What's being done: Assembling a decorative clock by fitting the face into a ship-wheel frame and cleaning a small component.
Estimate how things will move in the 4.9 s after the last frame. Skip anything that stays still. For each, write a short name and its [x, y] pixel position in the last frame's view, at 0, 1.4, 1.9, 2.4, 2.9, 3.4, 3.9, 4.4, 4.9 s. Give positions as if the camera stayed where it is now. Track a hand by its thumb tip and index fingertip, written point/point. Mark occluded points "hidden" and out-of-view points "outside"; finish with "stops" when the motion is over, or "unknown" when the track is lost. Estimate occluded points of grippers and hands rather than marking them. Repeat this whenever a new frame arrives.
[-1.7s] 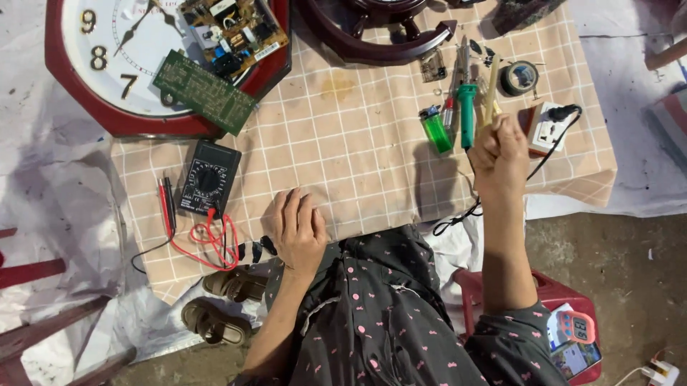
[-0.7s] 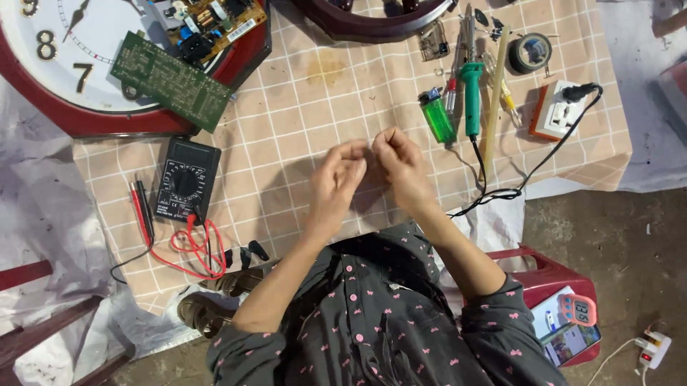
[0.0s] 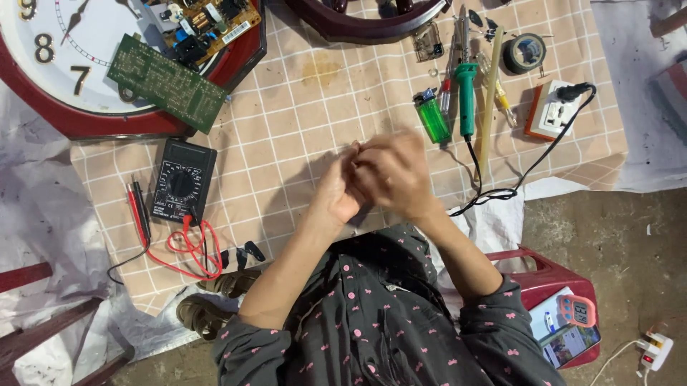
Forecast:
green soldering iron: [466, 78] [517, 57] [507, 60] [507, 65] [483, 107] stops
dark crumpled rag: outside outside outside outside outside outside [529, 10] [524, 5] [531, 21]
yellow tester screwdriver: [500, 94] [488, 82] [486, 82] [477, 94] stops
left hand: [355, 143]/[369, 148] [349, 142]/[371, 140] [372, 92]/[388, 89] [398, 65]/[411, 61] [395, 64]/[407, 58] [398, 69]/[408, 63] [414, 65]/[429, 58] [424, 72]/[439, 63] [408, 92]/[415, 85]
right hand: [364, 159]/[368, 156] [493, 105]/[498, 83] [483, 101]/[488, 77] [485, 96]/[489, 94] outside outside [542, 6]/[574, 1] [523, 4]/outside [426, 33]/[437, 28]

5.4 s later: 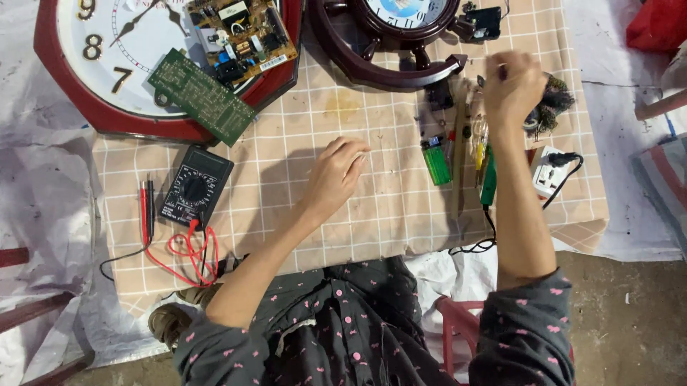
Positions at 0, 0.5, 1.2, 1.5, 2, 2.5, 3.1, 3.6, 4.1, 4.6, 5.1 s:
black clock movement box: [484, 24] [500, 31] [393, 170] [360, 206] [351, 210] [343, 210] [321, 202] [322, 205] [335, 207] [340, 217] [347, 219]
translucent plastic movement cover: [439, 95] [439, 95] [439, 95] [439, 95] [439, 95] [439, 95] [416, 128] [392, 161] [383, 167] stops
left hand: [361, 159]/[371, 151] [340, 176]/[347, 166] [365, 196]/[361, 162] [359, 214]/[354, 194] [348, 218]/[349, 203] [343, 223]/[338, 200] [316, 210]/[315, 193] [318, 211]/[316, 196] [321, 211]/[329, 202] [326, 219]/[333, 208] [337, 224]/[340, 211]
right hand: [495, 57]/[491, 62] [529, 50]/[519, 50] [417, 169]/[414, 172] [380, 207]/[380, 215] [454, 112]/[457, 109] [438, 107]/[468, 96] [476, 84]/[482, 68] [420, 150]/[417, 138] [404, 175]/[399, 167] [362, 249]/[351, 231] [365, 257]/[355, 238]

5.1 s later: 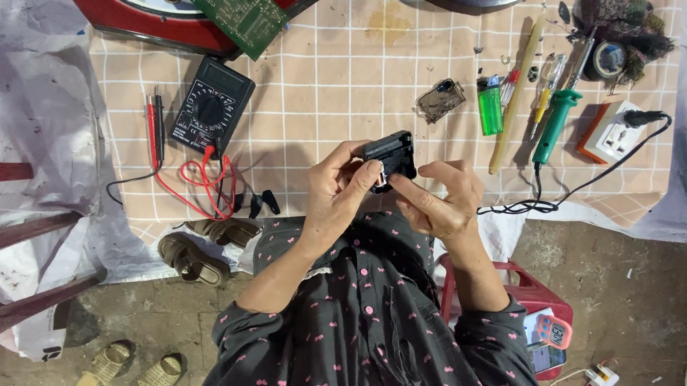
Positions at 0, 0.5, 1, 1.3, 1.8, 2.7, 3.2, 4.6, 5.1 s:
black clock movement box: [390, 160] [397, 167] [403, 168] [404, 166] [405, 164] [399, 166] [403, 169] [395, 167] [386, 166]
left hand: [377, 164]/[380, 150] [385, 168]/[388, 155] [387, 174]/[389, 157] [394, 178]/[389, 157] [398, 179]/[390, 158] [387, 171]/[386, 159] [393, 173]/[391, 160] [380, 172]/[381, 163] [372, 168]/[375, 158]
right hand: [403, 205]/[393, 183] [435, 180]/[434, 175] [418, 186]/[424, 180] [410, 185]/[423, 179] [410, 180]/[423, 172] [423, 184]/[427, 181] [425, 198]/[406, 191] [439, 191]/[417, 182] [452, 187]/[434, 178]

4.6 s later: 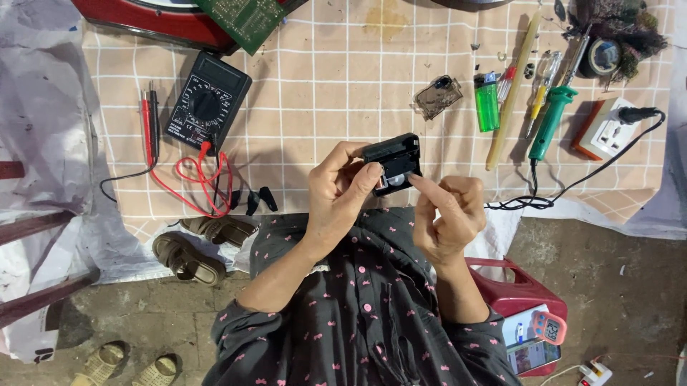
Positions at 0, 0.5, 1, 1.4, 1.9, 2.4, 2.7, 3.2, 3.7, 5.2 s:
black clock movement box: [393, 163] [384, 161] [373, 151] [374, 149] [377, 148] [366, 146] [365, 145] [362, 143] [369, 139] [386, 167]
translucent plastic movement cover: [438, 96] [438, 96] [435, 96] [446, 106] [422, 132] [421, 128] [421, 124] [427, 120] [389, 156] [394, 181]
left hand: [378, 167]/[379, 159] [370, 164]/[374, 154] [356, 153]/[360, 145] [354, 143]/[361, 140] [352, 140]/[363, 139] [339, 140]/[349, 140] [339, 138]/[347, 138] [339, 140]/[347, 138] [349, 145]/[353, 142] [384, 185]/[368, 158]
right hand: [436, 187]/[415, 178] [450, 183]/[432, 175] [449, 93]/[465, 75] [461, 104]/[464, 103] [443, 157]/[436, 154] [407, 144]/[437, 111] [438, 138]/[432, 110] [410, 131]/[439, 99] [379, 176]/[413, 133] [404, 173]/[406, 152]

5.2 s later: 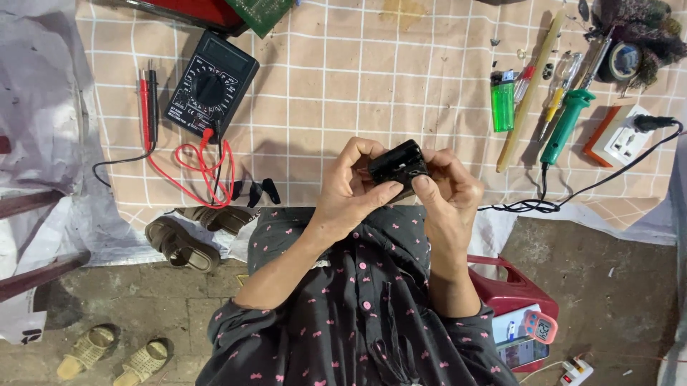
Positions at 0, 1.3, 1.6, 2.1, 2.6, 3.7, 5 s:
translucent plastic movement cover: [407, 182] [407, 178] [404, 176] [394, 171] [411, 179] [401, 178] [418, 170]
left hand: [396, 185]/[380, 157] [388, 154]/[406, 143] [390, 157]/[412, 142] [382, 150]/[401, 132] [372, 152]/[404, 144] [376, 151]/[406, 144] [391, 139]/[424, 127]
right hand: [417, 175]/[420, 152] [390, 207]/[431, 141] [383, 196]/[423, 147] [375, 190]/[407, 139] [389, 199]/[427, 149] [381, 193]/[404, 153] [391, 193]/[431, 142]

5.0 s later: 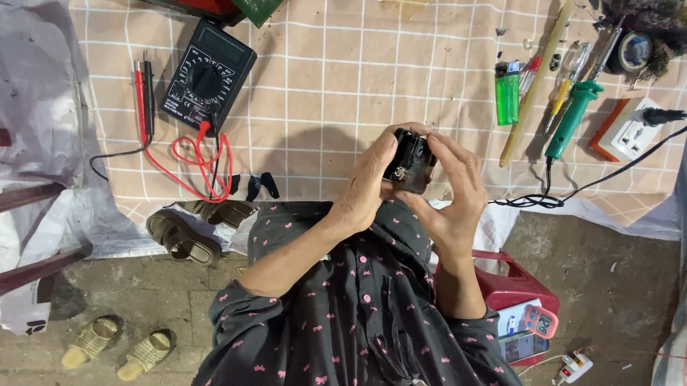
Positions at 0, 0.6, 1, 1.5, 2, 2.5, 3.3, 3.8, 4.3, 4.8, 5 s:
black clock movement box: [408, 160] [405, 157] [402, 160] [401, 158] [402, 145] [413, 155] [416, 149] [429, 153] [428, 157] [415, 159] [418, 165]
translucent plastic movement cover: [420, 166] [423, 161] [412, 165] [406, 161] [406, 151] [410, 165] [419, 158] [422, 158] [425, 167] [417, 168] [419, 172]
left hand: [391, 135]/[426, 122] [395, 139]/[416, 124] [388, 142]/[414, 129] [385, 137]/[410, 129] [390, 126]/[397, 118] [403, 128]/[405, 132] [414, 158]/[395, 161] [422, 180]/[407, 172] [405, 165]/[411, 162] [412, 174]/[410, 157] [409, 170]/[409, 163]
right hand: [392, 190]/[433, 138] [398, 185]/[435, 138] [388, 187]/[415, 148] [384, 197]/[405, 148] [393, 168]/[409, 142] [420, 154]/[423, 132] [461, 153]/[442, 146] [444, 156]/[435, 154] [452, 155]/[440, 152] [428, 182]/[438, 174] [424, 186]/[444, 193]

